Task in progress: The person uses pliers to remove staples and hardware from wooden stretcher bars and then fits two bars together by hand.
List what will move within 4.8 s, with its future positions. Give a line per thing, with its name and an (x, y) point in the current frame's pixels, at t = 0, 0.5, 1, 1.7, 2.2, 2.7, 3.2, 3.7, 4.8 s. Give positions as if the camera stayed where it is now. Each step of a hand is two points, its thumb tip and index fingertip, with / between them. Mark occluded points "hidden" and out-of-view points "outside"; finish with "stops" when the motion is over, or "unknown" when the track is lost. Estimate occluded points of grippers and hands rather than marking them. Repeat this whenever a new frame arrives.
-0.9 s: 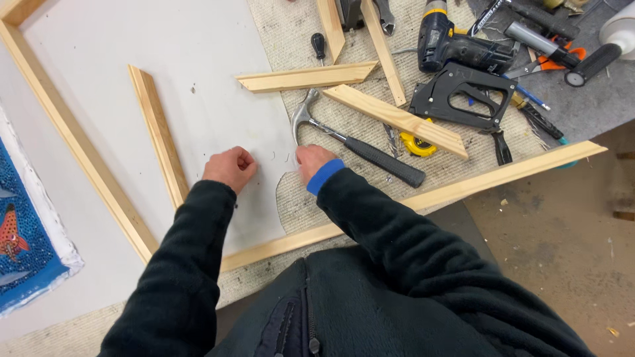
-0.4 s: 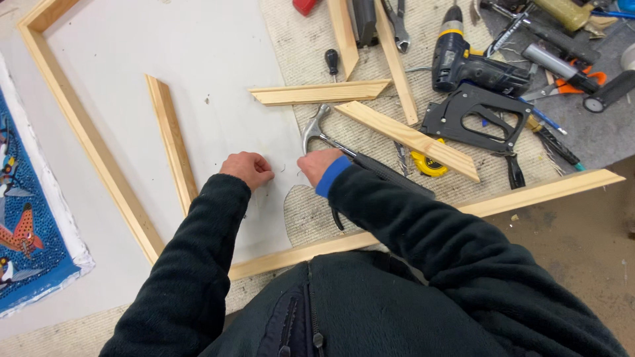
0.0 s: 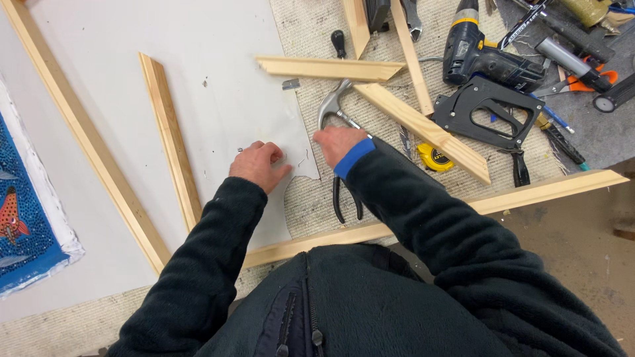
short mitred wooden stretcher bar: (330, 69) (334, 54) stops
bunch of small metal staples: (305, 157) (299, 160) (374, 175) hidden hidden hidden (256, 186) (267, 169) (268, 162)
small metal fastener: (240, 150) (240, 150) (240, 150) (240, 150) (240, 150) (240, 150) (240, 150) (240, 150) (272, 159)
left hand: (285, 163)/(279, 157) (286, 163)/(282, 161) (296, 161)/(294, 158) (254, 204)/(252, 200) (242, 210)/(238, 208) (233, 203)/(232, 199) (244, 190)/(244, 186) (229, 203)/(225, 201) (235, 168)/(228, 170)
right hand: (325, 144)/(322, 145) (305, 154)/(307, 151) (371, 170)/(364, 169) (314, 198)/(317, 213) (263, 175)/(267, 175) (265, 165)/(268, 165) (276, 168)/(273, 172) (267, 166)/(272, 180) (268, 153)/(260, 158)

